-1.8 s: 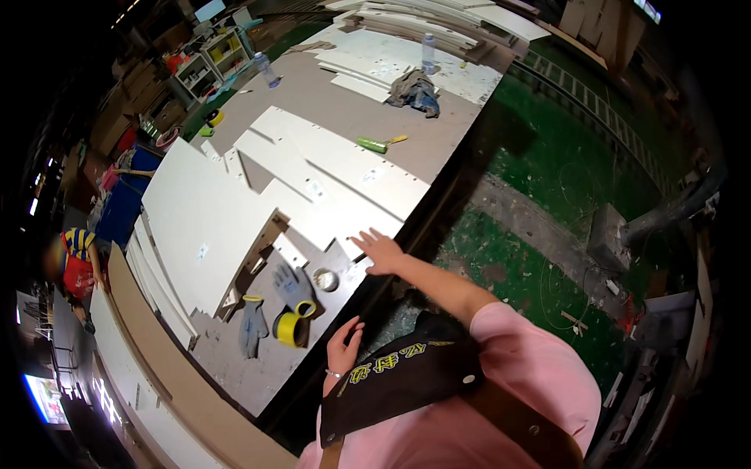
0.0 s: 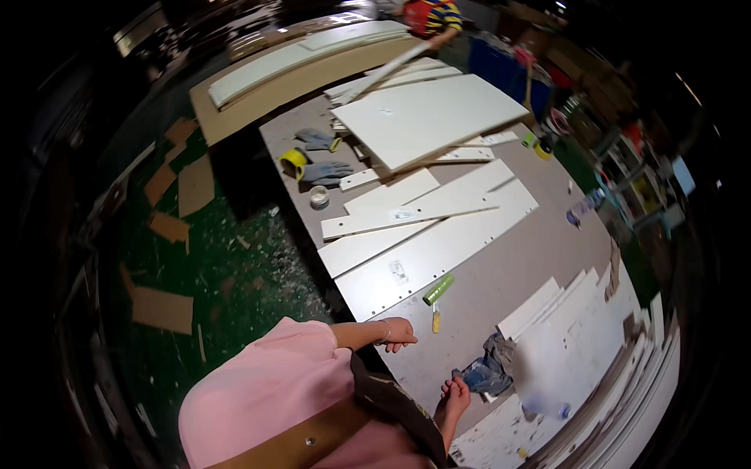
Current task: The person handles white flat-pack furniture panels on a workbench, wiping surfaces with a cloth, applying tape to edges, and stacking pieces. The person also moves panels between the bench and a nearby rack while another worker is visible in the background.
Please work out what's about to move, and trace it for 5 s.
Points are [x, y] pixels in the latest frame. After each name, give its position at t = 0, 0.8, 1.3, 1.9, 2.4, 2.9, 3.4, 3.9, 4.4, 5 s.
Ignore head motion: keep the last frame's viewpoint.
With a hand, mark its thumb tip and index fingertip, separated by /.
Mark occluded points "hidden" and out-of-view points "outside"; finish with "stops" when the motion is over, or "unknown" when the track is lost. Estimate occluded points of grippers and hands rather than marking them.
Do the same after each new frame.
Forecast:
left hand: [417, 340]/[403, 345] [412, 337]/[400, 340] [401, 428]/[388, 424] outside outside outside outside outside outside outside
right hand: [456, 382]/[457, 378] [361, 432]/[368, 427] outside unknown

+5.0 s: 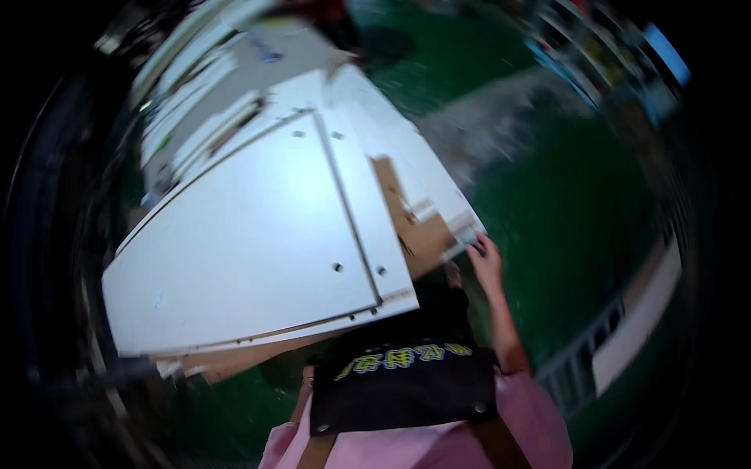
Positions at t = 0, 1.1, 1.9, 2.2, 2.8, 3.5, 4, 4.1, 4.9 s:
small white panel with label: [437, 193] [418, 184] [452, 241] [469, 247] [469, 330] [265, 455] [214, 462] [197, 448] [124, 381]
second small white panel: hidden [452, 233] [493, 286] [485, 298] [456, 337] [235, 436] hidden hidden hidden
left hand: [313, 373]/[313, 375] [417, 253]/[396, 253] [450, 292]/[449, 295] [466, 290]/[457, 289] [459, 391]/[439, 378] [308, 464]/[300, 456] [240, 465]/[245, 457] [225, 458]/[230, 449] [140, 396]/[148, 392]
right hand: [467, 247]/[473, 233] [448, 223]/[454, 209] [482, 253]/[472, 247] [489, 255]/[487, 251] [506, 345]/[502, 310] [306, 441]/[296, 421] [231, 448]/[226, 433] [214, 441]/[212, 425] [140, 382]/[144, 370]

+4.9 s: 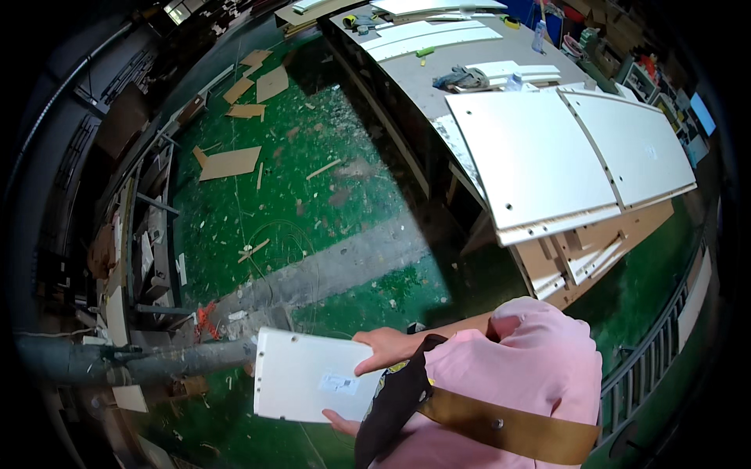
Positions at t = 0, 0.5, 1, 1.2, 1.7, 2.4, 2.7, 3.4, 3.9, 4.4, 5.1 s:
small white panel with label: [315, 376] [266, 246] [307, 129] [323, 101] [374, 64] [400, 47] [399, 55] [408, 48] [392, 52] [390, 15] [389, 37]
second small white panel: hidden hidden [328, 84] [345, 58] [340, 50] [373, 28] [373, 28] [373, 28] [373, 28] [373, 28] hidden
blue-grey cloth: [461, 80] [461, 80] [461, 80] [461, 80] [461, 80] [470, 82] [476, 95] [389, 66] [423, 54] [438, 51] [456, 39]
left hand: [323, 407]/[324, 398] [251, 274]/[267, 270] [285, 139]/[289, 140] [301, 107]/[306, 110] [354, 63]/[357, 71] [372, 48]/[373, 44] [373, 50]/[374, 53] [370, 55]/[372, 57] [374, 52]/[374, 57] [367, 24]/[365, 21] [366, 45]/[367, 40]
right hand: [361, 372]/[357, 347] [292, 253]/[307, 243] [322, 144]/[335, 148] [336, 111]/[348, 120] [379, 64]/[384, 76] [462, 75]/[476, 73] [487, 75]/[489, 80] [377, 47]/[377, 46] [402, 39]/[402, 35] [441, 11]/[441, 10] [440, 1]/[447, 1]

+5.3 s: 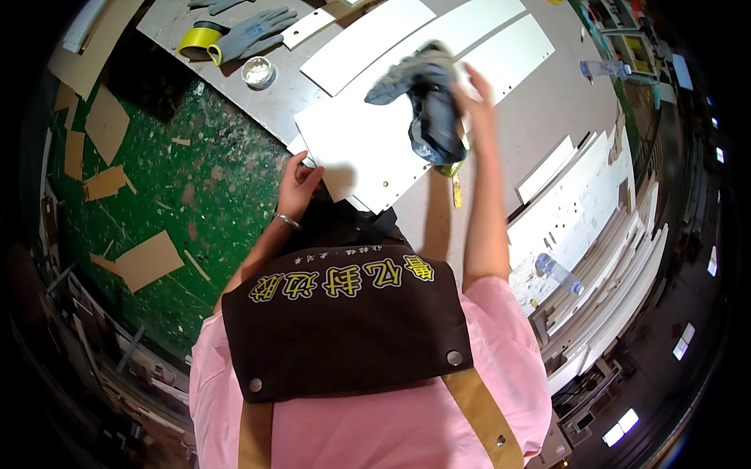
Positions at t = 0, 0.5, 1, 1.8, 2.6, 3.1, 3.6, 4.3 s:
blue-grey cloth: [425, 100] [424, 87] [418, 86] [415, 203] [415, 203] [415, 203] [415, 203] [463, 150]
clear plastic bottle: [559, 273] [559, 273] [559, 273] [558, 271] [453, 217] [404, 213] [533, 179] [536, 183]
left hand: [320, 170]/[310, 155] [324, 168]/[312, 146] [322, 167]/[308, 147] [304, 161]/[293, 141] [309, 182]/[306, 167] [312, 189]/[311, 177] [329, 180]/[334, 180] [332, 187]/[333, 170]
right hand: [453, 93]/[460, 71] [429, 121]/[419, 110] [425, 127]/[413, 112] [546, 260]/[548, 278] [447, 185]/[439, 185] [394, 202]/[402, 189] [528, 170]/[545, 174] [476, 134]/[491, 118]

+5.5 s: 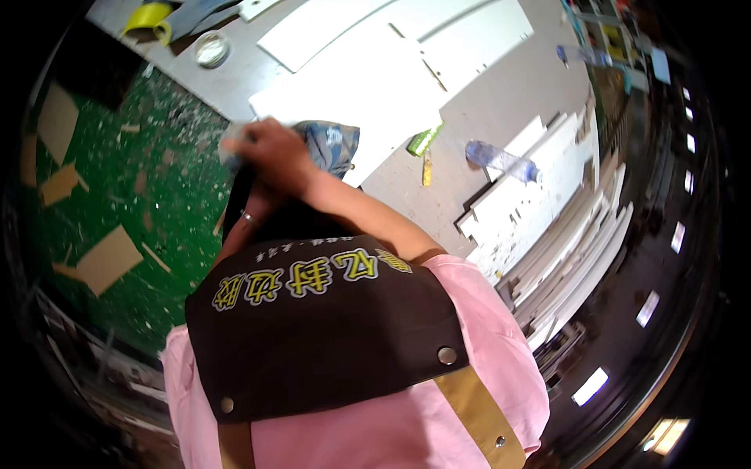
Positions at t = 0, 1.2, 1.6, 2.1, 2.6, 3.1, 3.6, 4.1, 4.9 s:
small white panel with label: [346, 103] [353, 106] [348, 103] [356, 110] [352, 108] [350, 104] [332, 109] [364, 110] [379, 96]
blue-grey cloth: [315, 147] [455, 237] stops
yellow-handled scraper knife: [427, 170] [441, 147] [437, 121] [320, 188] [352, 208] [331, 190] [308, 170] [382, 169] [429, 161]
left hand: [297, 186]/[296, 171] [247, 109]/[244, 94] [248, 106]/[246, 95] [279, 105]/[277, 99] [266, 143]/[273, 136] [257, 143]/[272, 136] [280, 83]/[290, 73] [328, 55]/[345, 26] [293, 98]/[305, 91]
right hand: [259, 142]/[246, 135] [437, 154]/[444, 145] [437, 133]/[436, 116] [338, 202]/[330, 181] [342, 212]/[368, 200] [303, 185]/[320, 163] [299, 178]/[314, 163] [367, 170]/[377, 159] [421, 167]/[432, 157]

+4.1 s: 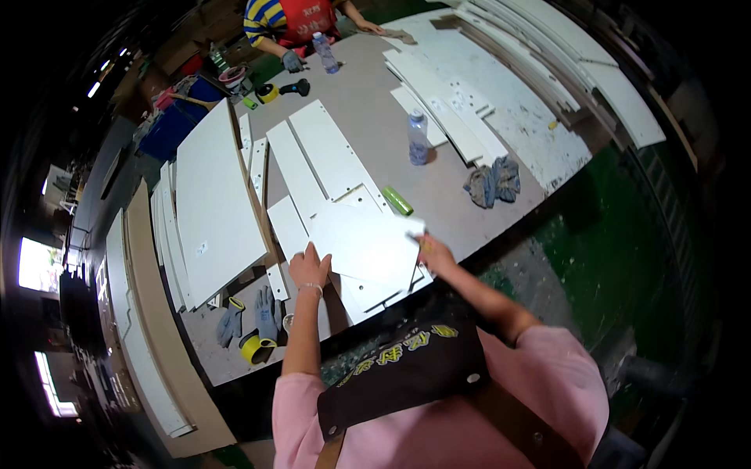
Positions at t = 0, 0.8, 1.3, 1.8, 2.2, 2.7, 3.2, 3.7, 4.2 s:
small white panel with label: [366, 249] [353, 242] [357, 232] [366, 231] stops
yellow-handled scraper knife: [419, 240] [418, 204] [439, 216] [458, 227] [447, 202] stops
long narrow white board: [440, 103] [440, 103] [440, 103] [440, 103] [440, 103] [445, 97] [445, 99] [445, 107] [384, 74]
left hand: [329, 261]/[312, 246] [349, 289]/[348, 280] [343, 288]/[344, 276] [329, 267]/[320, 265] [328, 288]/[323, 284] [348, 322]/[344, 317] [352, 320]/[349, 316] [363, 320]/[360, 316] [355, 300]/[346, 288]
right hand: [417, 252]/[412, 243] [424, 209]/[418, 199] [383, 285]/[370, 284] [449, 234]/[455, 221] [464, 164]/[476, 144] [469, 143]/[469, 127] [478, 141]/[473, 130] [479, 144]/[471, 141] [398, 158]/[392, 141]

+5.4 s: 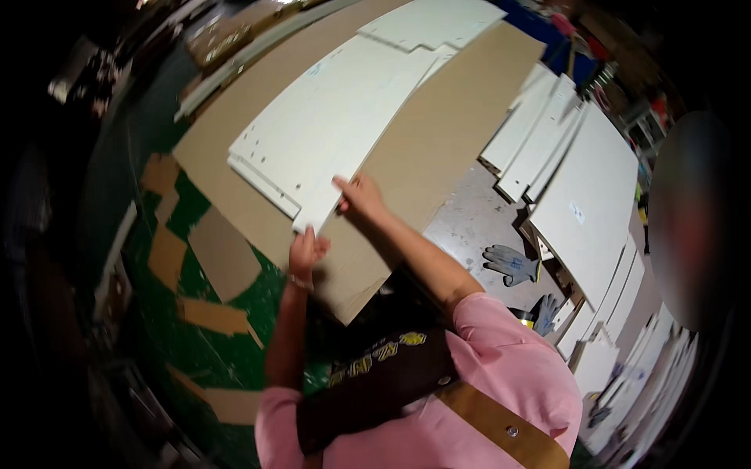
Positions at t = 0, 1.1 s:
long narrow white board: [366, 141] [382, 110]
left hand: [307, 229]/[318, 235] [284, 197]/[298, 199]
right hand: [336, 182]/[341, 190] [465, 299]/[461, 298]

